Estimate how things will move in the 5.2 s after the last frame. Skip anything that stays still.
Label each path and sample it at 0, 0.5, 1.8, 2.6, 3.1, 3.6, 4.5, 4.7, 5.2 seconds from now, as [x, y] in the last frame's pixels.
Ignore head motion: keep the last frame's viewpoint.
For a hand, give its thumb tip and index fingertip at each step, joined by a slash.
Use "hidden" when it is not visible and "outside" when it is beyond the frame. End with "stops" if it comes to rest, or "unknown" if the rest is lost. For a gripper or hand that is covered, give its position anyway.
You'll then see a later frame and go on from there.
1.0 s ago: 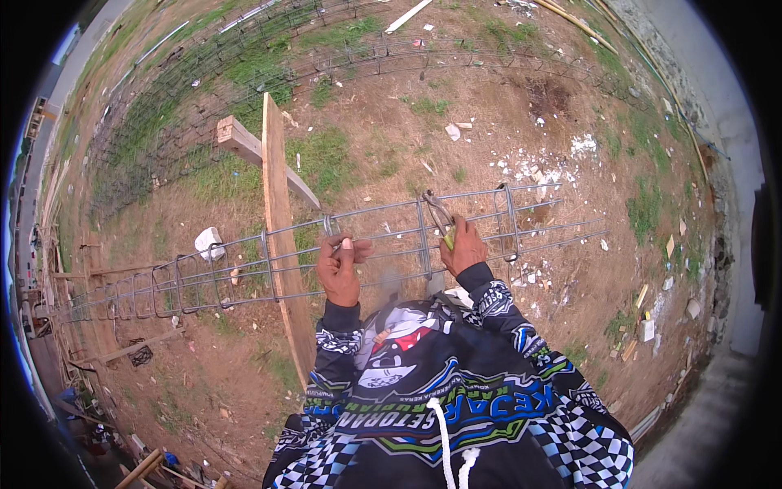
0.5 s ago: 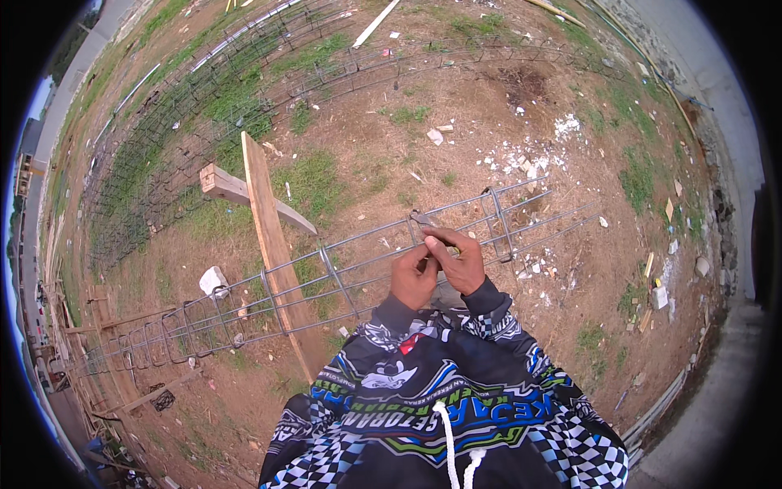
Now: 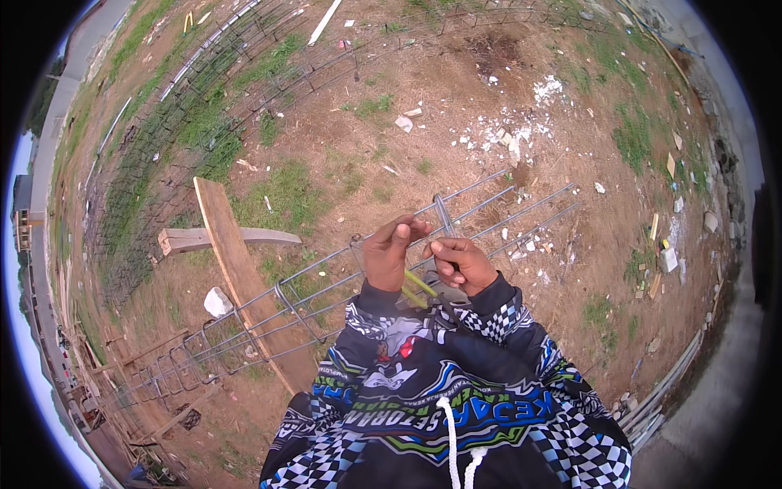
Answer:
thin piece of tie wire: [423, 242] [437, 229] [440, 203] [447, 193] [446, 196] [445, 202] [441, 201] [443, 203] hidden
left hand: [403, 228]/[410, 216] [422, 213]/[426, 219] [434, 196]/[431, 193] [441, 205]/[442, 195] [437, 211]/[440, 198] [438, 213]/[442, 200] [435, 207]/[437, 196] stops
right hand: [436, 245]/[427, 258] [454, 244]/[454, 240] [452, 219]/[459, 220] [455, 188]/[458, 185] [453, 190]/[458, 187] [450, 204]/[457, 205] [460, 219]/[448, 202] [457, 215]/[457, 213] [453, 207]/[451, 208]

